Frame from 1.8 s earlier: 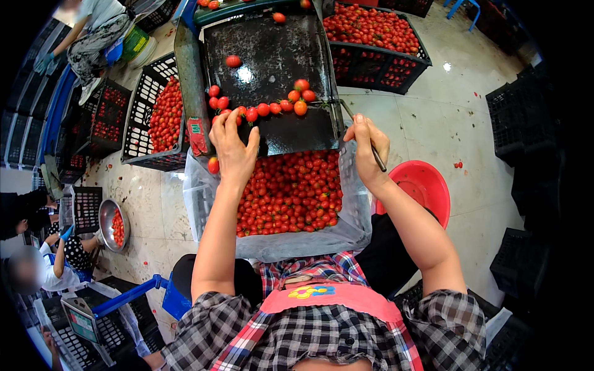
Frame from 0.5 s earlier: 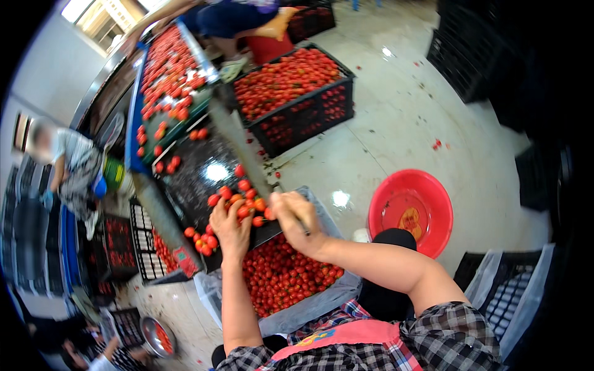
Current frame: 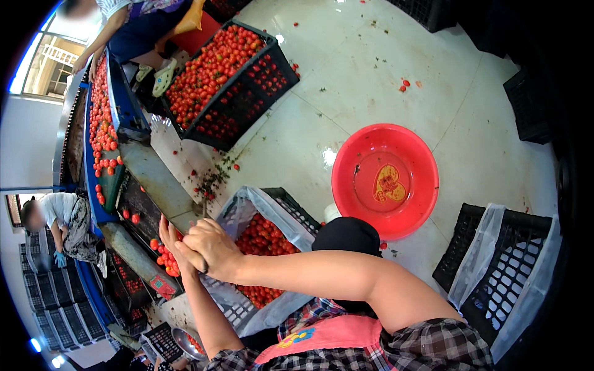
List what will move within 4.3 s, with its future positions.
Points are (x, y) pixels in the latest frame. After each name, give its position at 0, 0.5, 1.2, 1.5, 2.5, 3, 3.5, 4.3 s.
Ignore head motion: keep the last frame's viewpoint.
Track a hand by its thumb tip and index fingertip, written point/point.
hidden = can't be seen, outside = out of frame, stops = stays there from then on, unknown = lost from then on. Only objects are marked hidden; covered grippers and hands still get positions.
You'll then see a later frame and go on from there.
bent metal gate lever: (188, 252) (191, 261) (219, 235) stops
left hand: (186, 231)/(169, 218) (189, 234)/(176, 219) (180, 266)/(171, 260) (188, 266)/(179, 262) (183, 259)/(177, 255) (129, 281)/(117, 282) (192, 240)/(183, 238) (195, 245)/(183, 241)
right hand: (179, 247)/(190, 250) (180, 250)/(188, 251) (203, 245)/(221, 247) (208, 239)/(222, 243) (213, 220)/(222, 233) stops

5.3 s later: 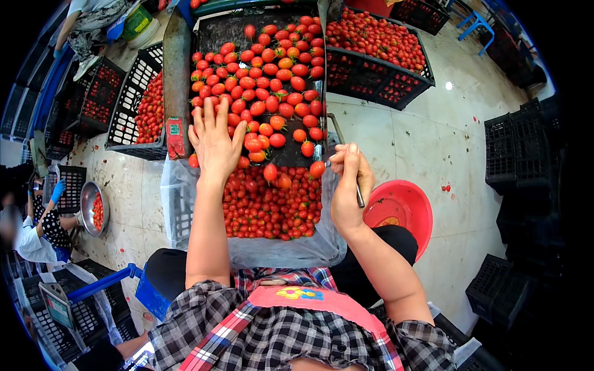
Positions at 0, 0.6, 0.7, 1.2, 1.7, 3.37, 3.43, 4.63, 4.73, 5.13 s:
left hand: (243, 124)/(229, 101) (313, 131)/(311, 101) (302, 147)/(303, 121) (224, 89)/(215, 79) (271, 101)/(272, 87) (309, 164)/(312, 147) (306, 157)/(308, 139) (219, 115)/(204, 96) (216, 117)/(214, 108) (229, 118)/(225, 106)

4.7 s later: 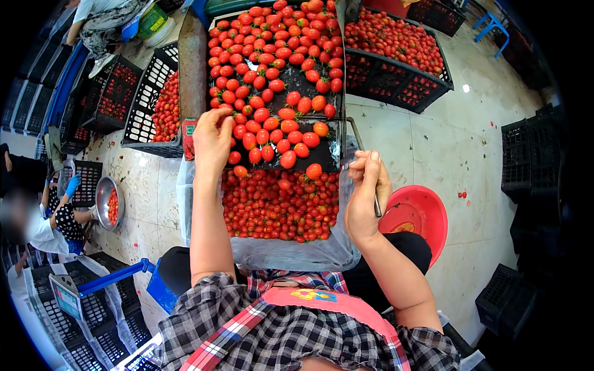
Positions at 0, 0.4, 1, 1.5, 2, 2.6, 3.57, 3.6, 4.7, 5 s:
left hand: (230, 119)/(227, 110) (243, 120)/(239, 108) (251, 128)/(251, 113) (243, 124)/(241, 110) (235, 131)/(231, 119) (309, 82)/(292, 55) (301, 104)/(290, 77) (316, 102)/(304, 69) (256, 123)/(253, 114) (312, 124)/(296, 87)

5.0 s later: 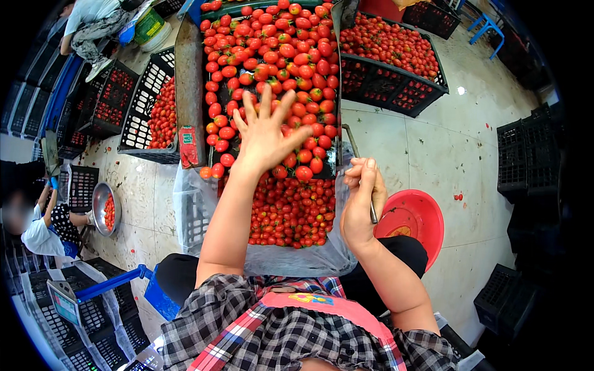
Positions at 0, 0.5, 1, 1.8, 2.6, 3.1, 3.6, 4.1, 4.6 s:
left hand: (307, 131)/(291, 94) (249, 149)/(241, 132) (328, 100)/(321, 64) (266, 124)/(258, 99) (250, 53)/(230, 31) (329, 36)/(321, 13) (290, 117)/(284, 82) (253, 112)/(237, 87) (289, 81)/(287, 67)

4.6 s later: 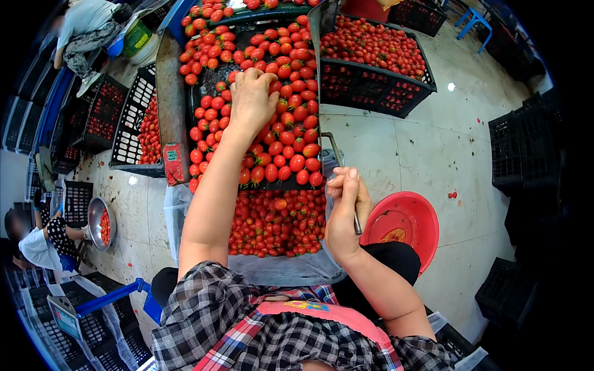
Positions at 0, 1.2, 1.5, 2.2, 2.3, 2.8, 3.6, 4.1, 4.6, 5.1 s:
red cherry tomato: hidden (263, 126) (131, 51) hidden hidden hidden hidden hidden hidden hidden
red cherry tomato: hidden hidden hidden (293, 149) (275, 138) hidden hidden hidden hidden hidden
left hand: (274, 91)/(271, 77) (265, 132)/(268, 115) (161, 74)/(174, 68) (303, 147)/(298, 133) (288, 144)/(287, 139) (277, 170)/(253, 127) (315, 103)/(312, 81) (275, 164)/(267, 140) (229, 162)/(218, 165) (289, 117)/(261, 81)
right hand: (353, 173)/(331, 180) (357, 171)/(332, 182) (358, 172)/(332, 183) (359, 171)/(334, 184) (361, 170)/(336, 183) (358, 172)/(333, 184) (358, 172)/(331, 184) (366, 172)/(340, 184) (360, 171)/(335, 182) (358, 172)/(333, 184)

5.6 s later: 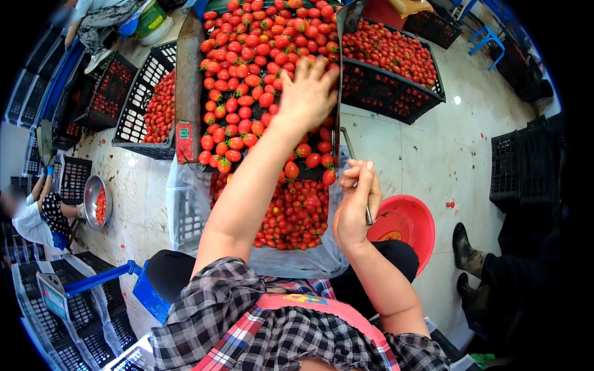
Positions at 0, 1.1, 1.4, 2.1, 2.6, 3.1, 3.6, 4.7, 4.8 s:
left hand: (333, 92)/(329, 68) (243, 110)/(240, 91) (275, 128)/(267, 118) (305, 172)/(304, 135) (270, 111)/(255, 109) (316, 97)/(307, 79) (251, 83)/(251, 73) (326, 120)/(319, 91) (316, 138)/(313, 111)

